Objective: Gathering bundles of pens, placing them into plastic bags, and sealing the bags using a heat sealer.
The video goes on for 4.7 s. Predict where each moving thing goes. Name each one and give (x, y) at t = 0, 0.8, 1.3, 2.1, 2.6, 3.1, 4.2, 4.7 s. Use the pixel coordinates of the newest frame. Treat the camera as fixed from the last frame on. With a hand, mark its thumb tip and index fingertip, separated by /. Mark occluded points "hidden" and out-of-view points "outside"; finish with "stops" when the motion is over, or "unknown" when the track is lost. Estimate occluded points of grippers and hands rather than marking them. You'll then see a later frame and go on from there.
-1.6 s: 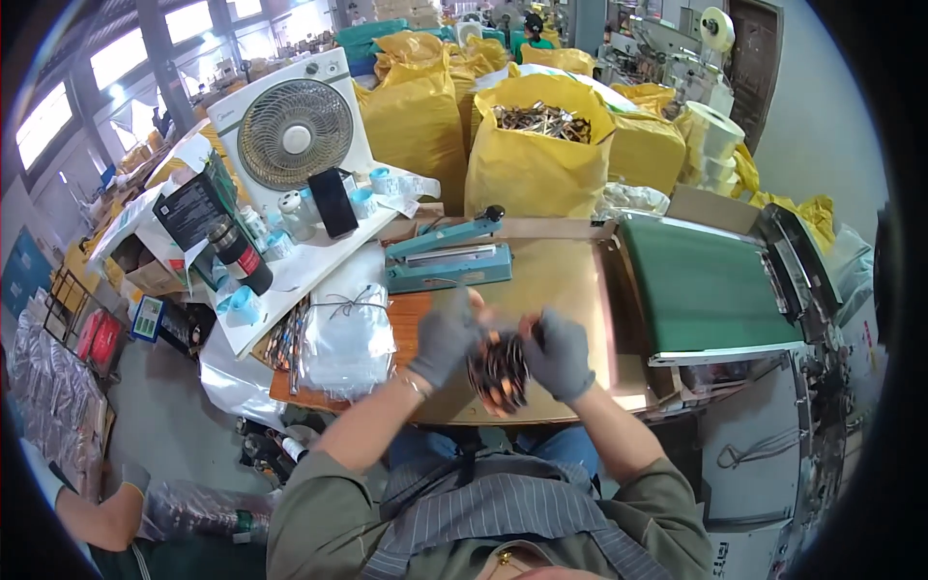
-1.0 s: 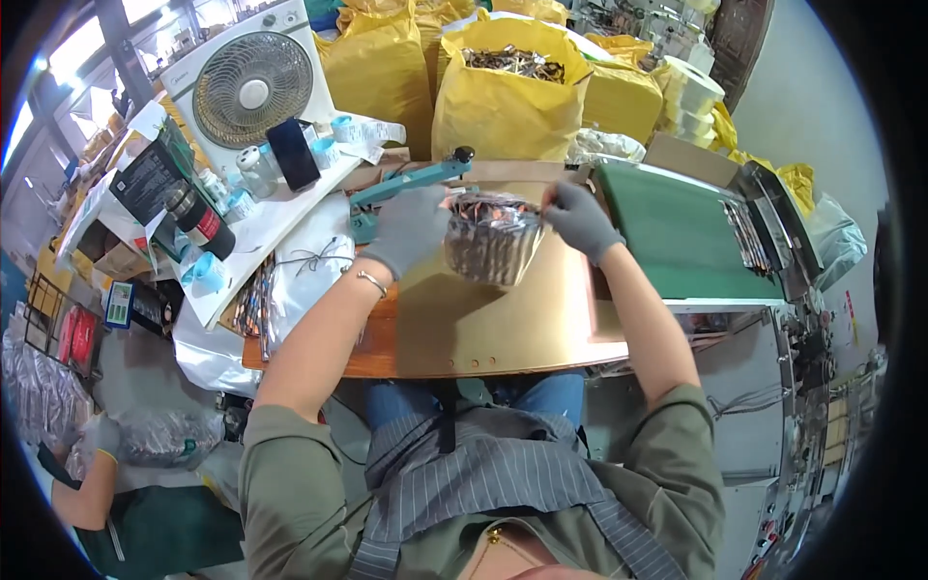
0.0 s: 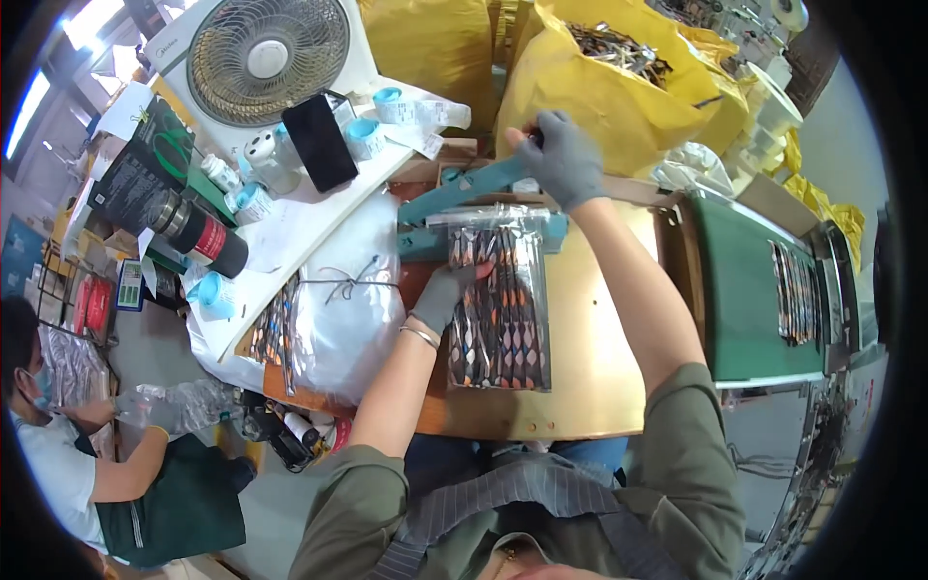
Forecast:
clear bag filled with patterned pens: (497, 307) (490, 303) (462, 316) stops
small clear plastic bag: hidden hidden (364, 326) (540, 398) (436, 334) (471, 309) (492, 255) (504, 259)
left hand: (491, 267)/(491, 262) (481, 263)/(480, 257) (345, 301)/(346, 307) (518, 400)/(531, 408) (521, 352)/(526, 328) (536, 312)/(514, 284) (558, 270)/(537, 244) (564, 274)/(544, 247)
right hand: (524, 137)/(544, 137) (548, 199)/(565, 185) (571, 397)/(588, 369) (575, 364)/(577, 374) (548, 401)/(573, 366) (607, 298)/(653, 270) (602, 384)/(623, 369) (602, 383)/(625, 368)

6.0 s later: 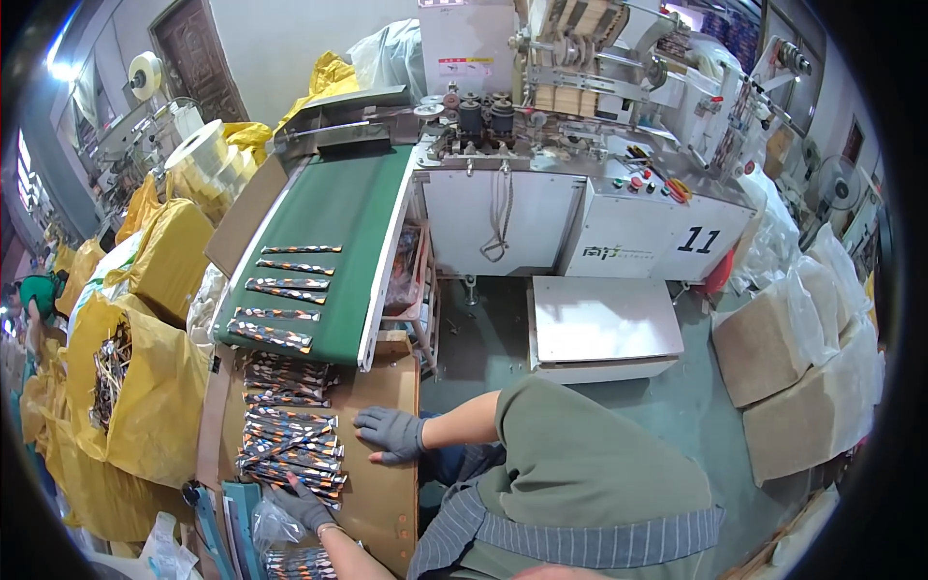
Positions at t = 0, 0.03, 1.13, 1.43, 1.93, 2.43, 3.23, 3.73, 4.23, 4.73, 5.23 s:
teal heat sealer: (229, 528) (229, 528) (229, 528) (229, 528) (229, 528) (229, 528) (229, 528) (229, 528) (229, 528) (229, 540) (230, 553)
small clear plastic bag: (277, 525) (277, 526) (293, 530) (285, 536) (276, 561) outside (399, 530) (258, 519) (289, 521) outside (296, 558)
bundle of patterned pens: (291, 439) (291, 439) (297, 446) (312, 489) (293, 518) (409, 552) (408, 522) (259, 508) (295, 514) outside (304, 557)
left hand: (287, 475)/(267, 484) (287, 475)/(267, 484) (263, 476)/(268, 485) (283, 486)/(287, 482) (340, 514)/(284, 511) outside/(348, 562) (416, 523)/(418, 536) (229, 524)/(242, 526) (241, 532)/(252, 536) (217, 574)/(194, 564) (267, 549)/(267, 545)
right hand: (373, 458)/(360, 433) (374, 458)/(360, 433) (253, 402)/(270, 374) (282, 484)/(291, 484) (319, 552)/(254, 515) (338, 563)/(336, 575) (404, 492)/(410, 486) (222, 441)/(218, 440) (233, 424)/(233, 424) (231, 517)/(244, 502) (169, 515)/(170, 498)

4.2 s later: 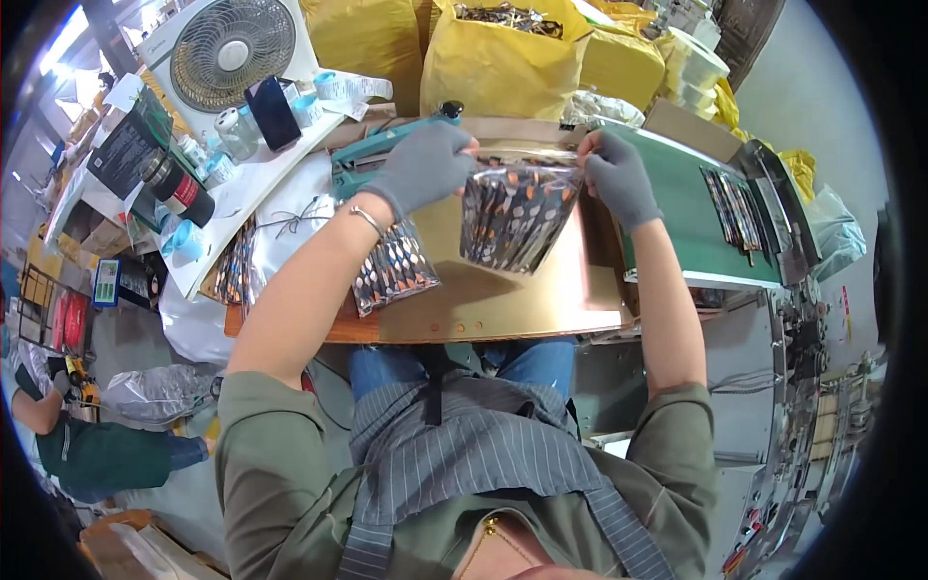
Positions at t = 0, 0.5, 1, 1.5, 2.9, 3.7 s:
teal heat sealer: (371, 157) (380, 152) (388, 148) (393, 164) (403, 147) (403, 147)
small clear plastic bag: (519, 212) (461, 181) (416, 218) (407, 217) (358, 254) (358, 254)
bundle of patterned pens: (518, 217) (461, 188) (416, 223) (407, 220) (360, 255) (360, 255)
large plastic bag with green print: (191, 325) (191, 325) (191, 325) (191, 325) (191, 325) (209, 298)
left hand: (471, 160)/(462, 172) (461, 124)/(453, 100) (413, 189)/(413, 190) (404, 195)/(404, 196) (254, 361)/(243, 364) (234, 353)/(247, 359)
right hand: (584, 154)/(578, 153) (512, 150)/(527, 164) (420, 89)/(436, 90) (450, 128)/(461, 135) (515, 312)/(523, 280) unknown

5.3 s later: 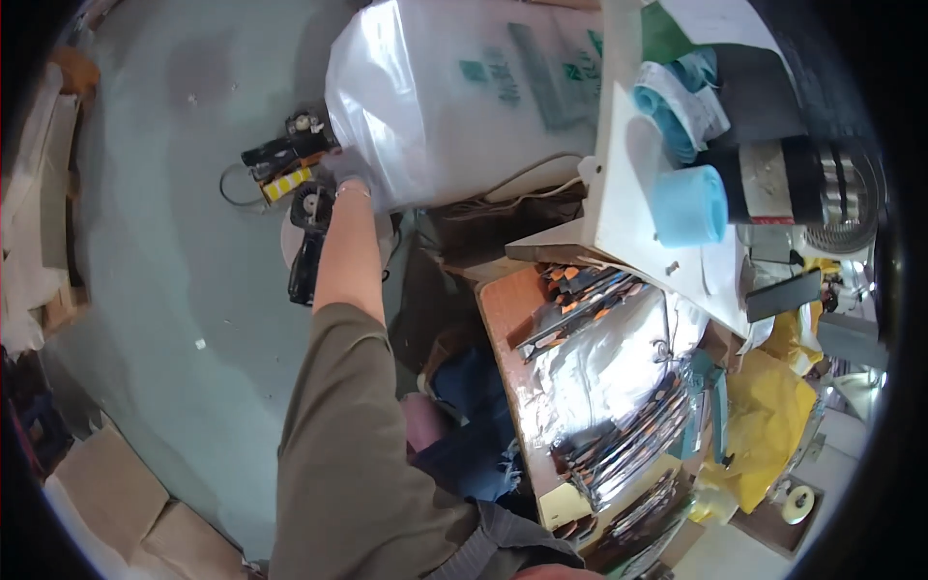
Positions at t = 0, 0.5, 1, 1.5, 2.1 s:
large plastic bag with green print: (461, 101) (483, 121) (384, 124) (164, 464) outside
left hand: (357, 142)/(354, 145) (373, 80)/(372, 82) (258, 143)/(268, 160) (96, 402)/(113, 410) outside

